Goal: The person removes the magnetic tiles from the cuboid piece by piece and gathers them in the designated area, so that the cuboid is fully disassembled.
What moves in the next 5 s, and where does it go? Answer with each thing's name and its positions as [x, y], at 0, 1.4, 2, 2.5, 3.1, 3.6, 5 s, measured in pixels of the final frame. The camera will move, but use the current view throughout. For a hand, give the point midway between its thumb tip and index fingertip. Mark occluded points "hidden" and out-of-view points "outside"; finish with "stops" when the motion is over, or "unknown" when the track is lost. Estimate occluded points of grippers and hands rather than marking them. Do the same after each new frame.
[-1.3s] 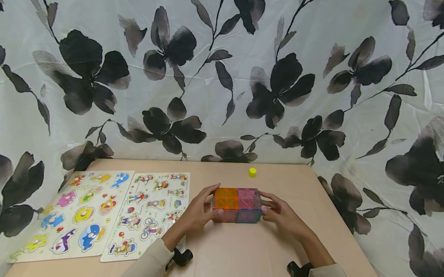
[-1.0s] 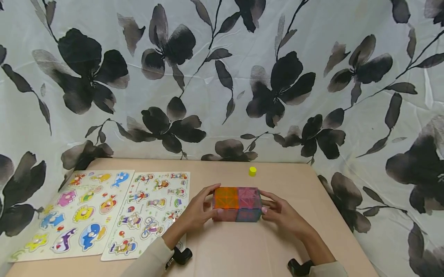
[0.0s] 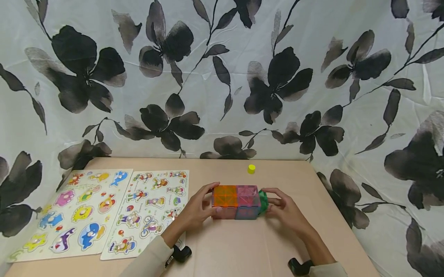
green square magnetic tile: [264, 202] [269, 193] [266, 192] stops
pink square magnetic tile: [248, 195] [248, 195] [248, 195] [249, 192] [286, 183] [296, 191] [294, 191]
blue square magnetic tile: [247, 213] [247, 213] [247, 213] [247, 213] [247, 213] [247, 213] [263, 215]
right hand: [264, 199] [276, 190] [252, 195] [256, 191] [295, 183] [304, 190] [270, 209]

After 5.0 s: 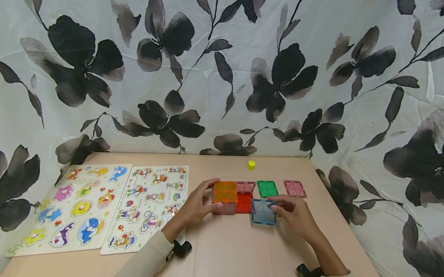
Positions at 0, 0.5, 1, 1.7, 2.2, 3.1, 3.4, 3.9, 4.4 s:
blue square magnetic tile: [264, 212] [277, 216] [273, 218] stops
pink square magnetic tile: [246, 187] [246, 187] [246, 187] [245, 185] [254, 176] [307, 214] stops
right hand: [270, 206] [281, 207] [274, 197] [249, 180] [260, 170] [311, 206] [311, 202] [248, 197] [230, 195]

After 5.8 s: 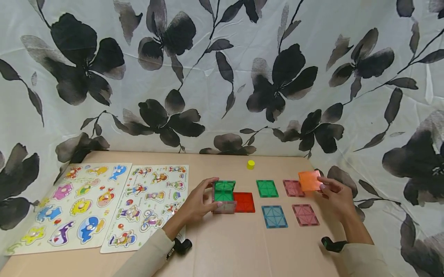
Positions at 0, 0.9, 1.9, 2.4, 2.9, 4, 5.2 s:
red square magnetic tile: [244, 202] [244, 202] [245, 199] [254, 195] [296, 197] [332, 215] [333, 217]
right hand: [320, 183] [291, 189] [249, 196] [260, 193] [304, 194] [339, 210] [231, 212]

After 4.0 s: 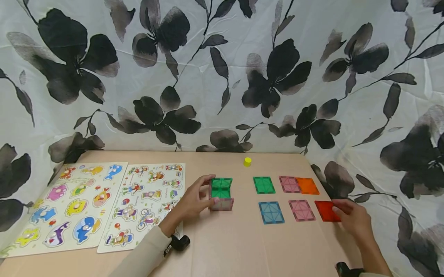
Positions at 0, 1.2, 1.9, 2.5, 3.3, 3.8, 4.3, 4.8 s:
pink square magnetic tile: [222, 204] [221, 207] [264, 229] [266, 242] stops
green square magnetic tile: [221, 183] [221, 183] [221, 183] [221, 183] [221, 183] [220, 183] [222, 179] [234, 175]
right hand: [334, 206] [228, 210] [268, 220] [273, 233] [238, 196] [226, 184] [229, 177] [241, 172]

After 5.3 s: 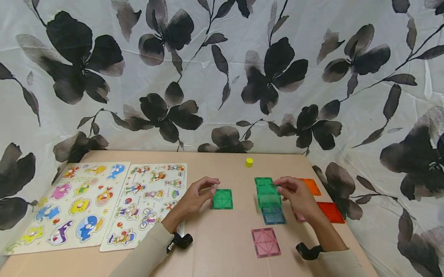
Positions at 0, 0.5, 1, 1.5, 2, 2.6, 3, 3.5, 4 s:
green square magnetic tile: [269, 198] [296, 224] [301, 235] stops
green square magnetic tile: [223, 199] [223, 199] [223, 199] [223, 199] [223, 199] [221, 199] [228, 201] [255, 206] [301, 219]
pink square magnetic tile: hidden [213, 194] [213, 194] [212, 193] [211, 194] [203, 196] [207, 199] [225, 206] [232, 224]
left hand: [216, 188] [215, 188] [216, 188] [215, 186] [213, 185] [201, 195] [204, 200] [221, 209] [228, 226]
right hand: [276, 187] [302, 213] [309, 225] [286, 213] [234, 198] [219, 200] [226, 203] [255, 208] [299, 221]

